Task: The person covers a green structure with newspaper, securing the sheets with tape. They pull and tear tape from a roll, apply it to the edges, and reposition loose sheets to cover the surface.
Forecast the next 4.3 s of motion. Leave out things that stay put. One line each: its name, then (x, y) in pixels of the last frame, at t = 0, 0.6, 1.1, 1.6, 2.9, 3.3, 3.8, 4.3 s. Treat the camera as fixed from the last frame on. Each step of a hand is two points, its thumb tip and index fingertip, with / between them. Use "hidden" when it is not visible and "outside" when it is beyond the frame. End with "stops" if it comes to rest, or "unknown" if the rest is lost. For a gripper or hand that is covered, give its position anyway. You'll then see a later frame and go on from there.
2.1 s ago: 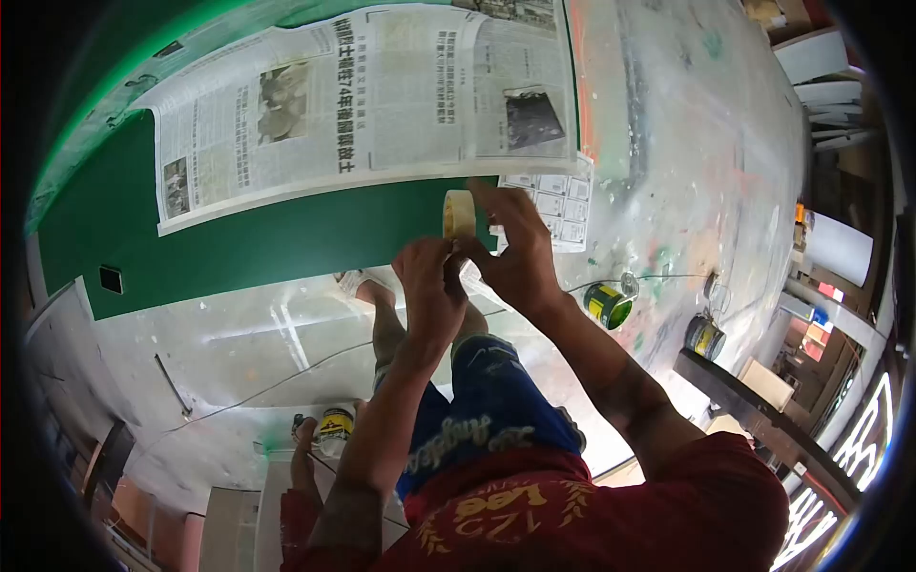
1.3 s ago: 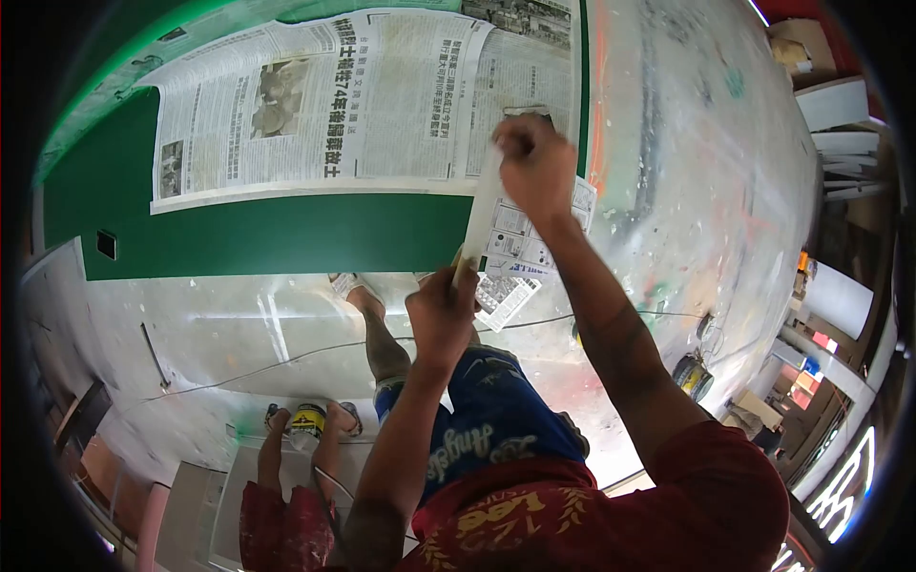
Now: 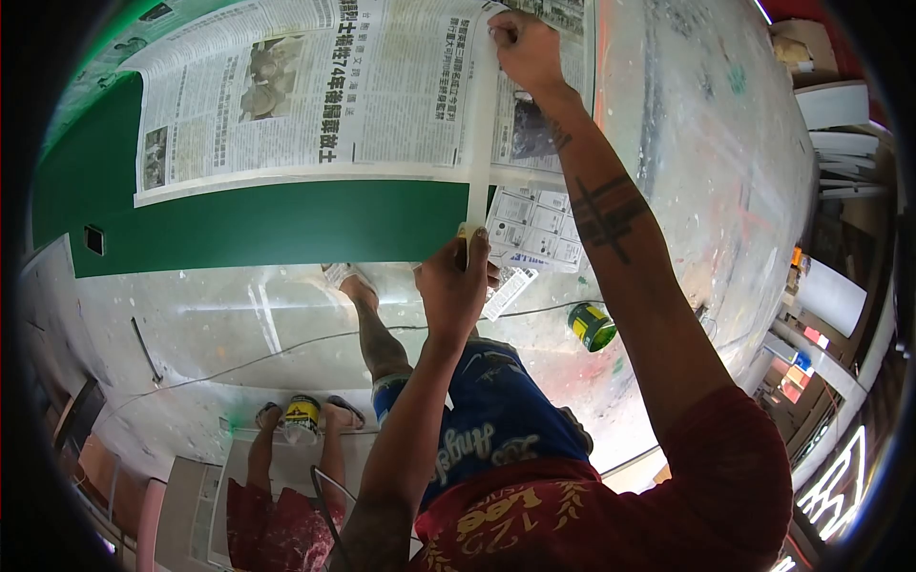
roll of masking tape: (469, 240) (467, 241) (466, 240) (464, 238) (467, 237) (469, 223) (505, 230) (427, 232)
left hand: (483, 234)/(487, 254) (477, 230)/(481, 252) (473, 227)/(478, 249) (470, 224)/(476, 245) (470, 220)/(471, 224) (474, 206)/(476, 222) (547, 226)/(541, 229) (431, 232)/(438, 241)
right hand: (497, 32)/(493, 23) (494, 32)/(489, 23) (493, 31)/(489, 24) (489, 52)/(492, 38) (472, 170)/(471, 163) (475, 174)/(477, 170) (473, 175)/(479, 168) (471, 167)/(468, 155)

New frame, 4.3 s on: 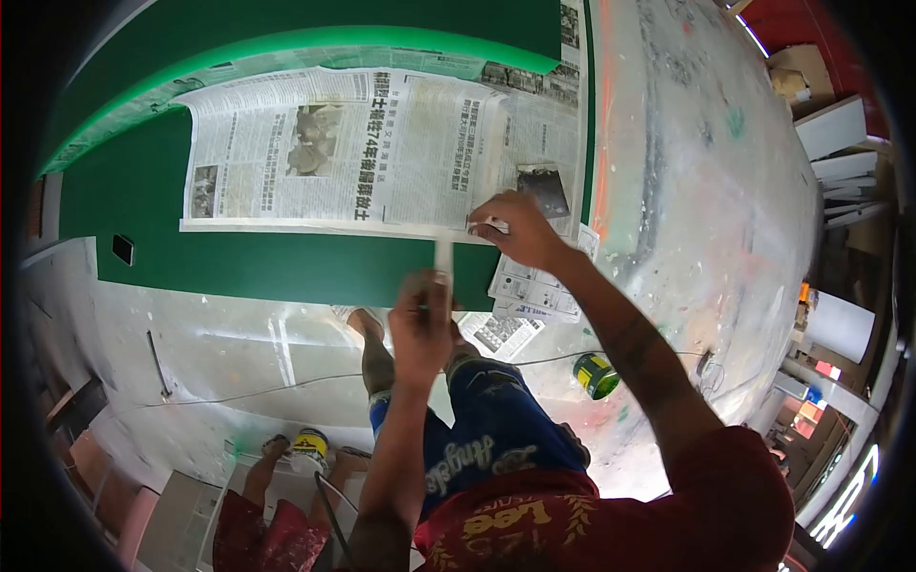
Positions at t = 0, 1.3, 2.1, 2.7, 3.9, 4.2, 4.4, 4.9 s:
roll of masking tape: (442, 283) (233, 203) (214, 184) (234, 131) (402, 96) (402, 98) (393, 91) (389, 81)
left hand: (445, 283)/(451, 291) (193, 194)/(218, 171) (205, 177)/(208, 176) (173, 116)/(174, 114) (168, 93)/(165, 100) (168, 94)/(165, 103) (169, 94)/(165, 105) (230, 78)/(189, 82)
right hand: (479, 231)/(477, 221) (258, 239)/(236, 225) (230, 210)/(217, 203) (223, 163)/(234, 143) (386, 100)/(409, 83) (385, 102)/(411, 86) (376, 86)/(401, 90) (371, 75)/(396, 84)

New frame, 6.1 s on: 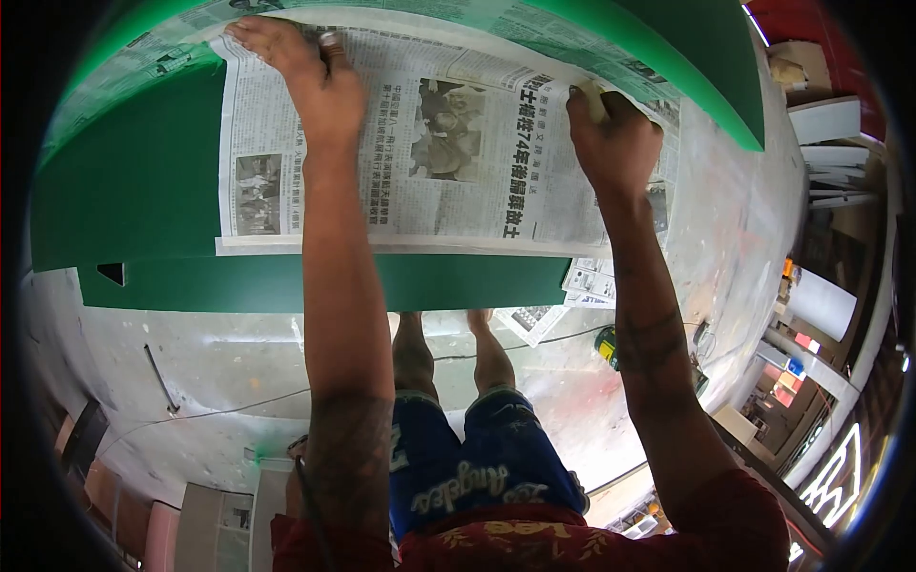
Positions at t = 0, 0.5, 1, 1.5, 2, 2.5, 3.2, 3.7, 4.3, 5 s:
roll of masking tape: (593, 103) (591, 101) (595, 101) (651, 162) (696, 126) (682, 100) hidden hidden hidden (636, 60)
left hand: (349, 31)/(251, 15) (406, 19)/(289, 13) (545, 55)/(428, 19) (548, 53)/(420, 20) (542, 51)/(413, 23) (609, 87)/(517, 42) (634, 95)/(581, 72) (631, 90)/(587, 73) (634, 89)/(581, 70) (629, 76)/(589, 77)
right hand: (581, 95)/(593, 105) (578, 91)/(589, 103) (584, 91)/(592, 101) (638, 186)/(647, 172) (683, 128)/(692, 116) (668, 97)/(673, 84) (643, 68)/(642, 65) (643, 67)/(641, 63) (643, 66)/(642, 64) (642, 59)/(642, 43)

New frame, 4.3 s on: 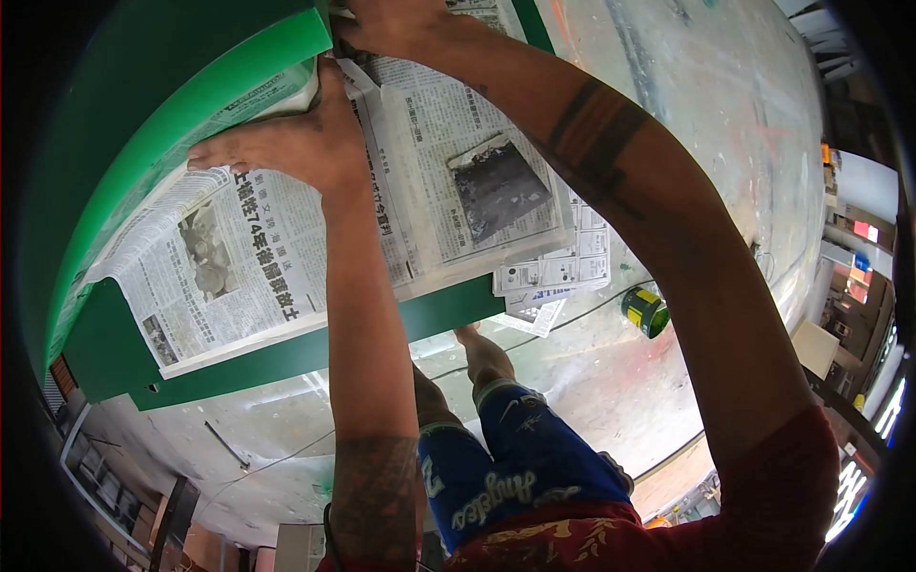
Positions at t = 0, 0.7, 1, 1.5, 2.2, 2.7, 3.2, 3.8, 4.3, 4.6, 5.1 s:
roll of masking tape: hidden (332, 21) outside outside outside (318, 4) (433, 12) (546, 181) (659, 350) (702, 365) (743, 268)
left hand: (341, 60)/(199, 155) (334, 48)/(207, 155) (329, 51)/(206, 151) (324, 54)/(208, 134) (329, 40)/(206, 81) (344, 73)/(210, 101) (325, 73)/(204, 117) (348, 84)/(199, 154) (365, 103)/(244, 166) (427, 152)/(367, 137) (393, 88)/(336, 91)
right hand: (338, 22)/(353, 14) (333, 14)/outside (340, 19)/(329, 4) (335, 25)/(329, 11) (369, 3)/outside (304, 17)/(321, 11) (402, 58)/(418, 30) (525, 231)/(536, 204) (646, 374)/(656, 367) (690, 383)/(699, 377) (742, 285)/(746, 281)

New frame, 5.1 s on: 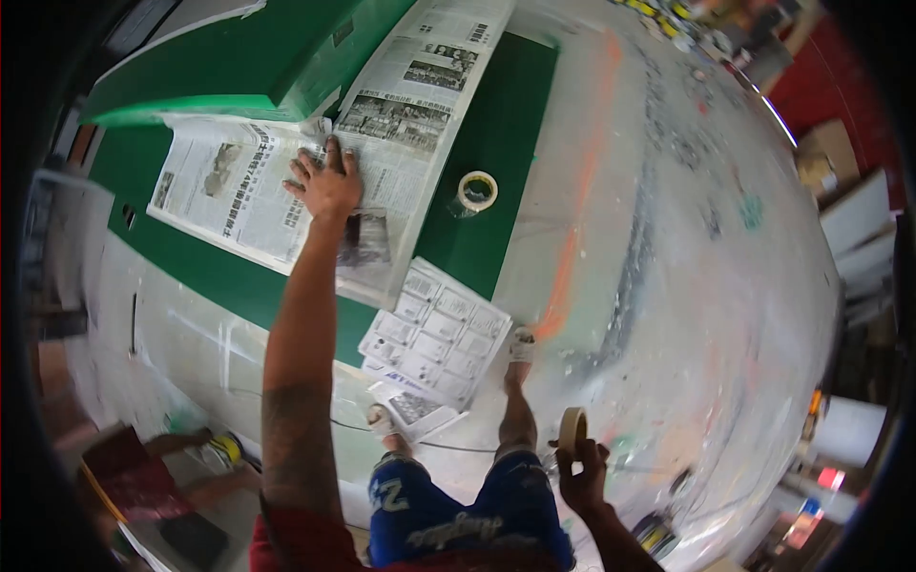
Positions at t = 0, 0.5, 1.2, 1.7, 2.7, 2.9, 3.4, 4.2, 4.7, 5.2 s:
roll of masking tape: (572, 436) (671, 288) (594, 140) (490, 99) (441, 85) (432, 89) (382, 53) (361, 64) (358, 64) hidden
left hand: (349, 151)/(327, 137) (352, 150)/(328, 135) (339, 155)/(321, 139) (355, 145)/(340, 137) (459, 104)/(450, 97) (441, 125)/(433, 114) (309, 187)/(306, 185) (314, 175)/(307, 177) (308, 171)/(304, 178) (306, 164)/(304, 177)
right hand: (564, 453)/(570, 450) (667, 303)/(668, 299) (604, 161)/(600, 153) (513, 121)/(498, 106) (478, 91)/(447, 89) (466, 95)/(439, 96) (375, 68)/(381, 63) (356, 83)/(360, 70) stops

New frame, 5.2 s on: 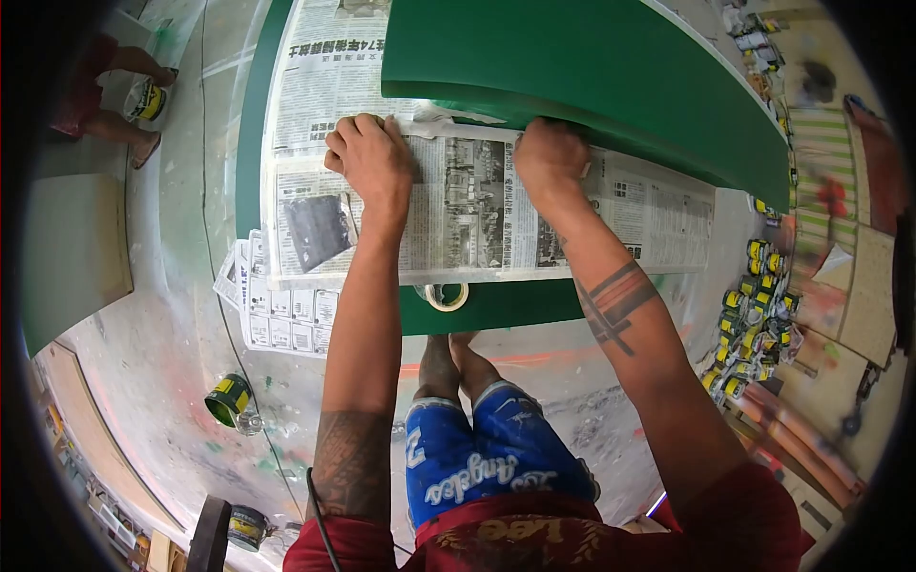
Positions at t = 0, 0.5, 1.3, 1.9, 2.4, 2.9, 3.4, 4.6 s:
left hand: (392, 121)/(376, 125) (431, 154)/(411, 127) (464, 131)/(396, 121) (420, 124)/(391, 100) (395, 127)/(392, 117) (509, 188)/(501, 150) (535, 180)/(514, 132) (617, 191)/(602, 157)
right hand: (528, 136)/(540, 137) (534, 141)/(534, 138) (530, 142)/(535, 138) (531, 143)/(535, 129) (531, 140)/(536, 132) (523, 141)/(534, 137) (525, 145)/(538, 142) (623, 165)/(628, 164)

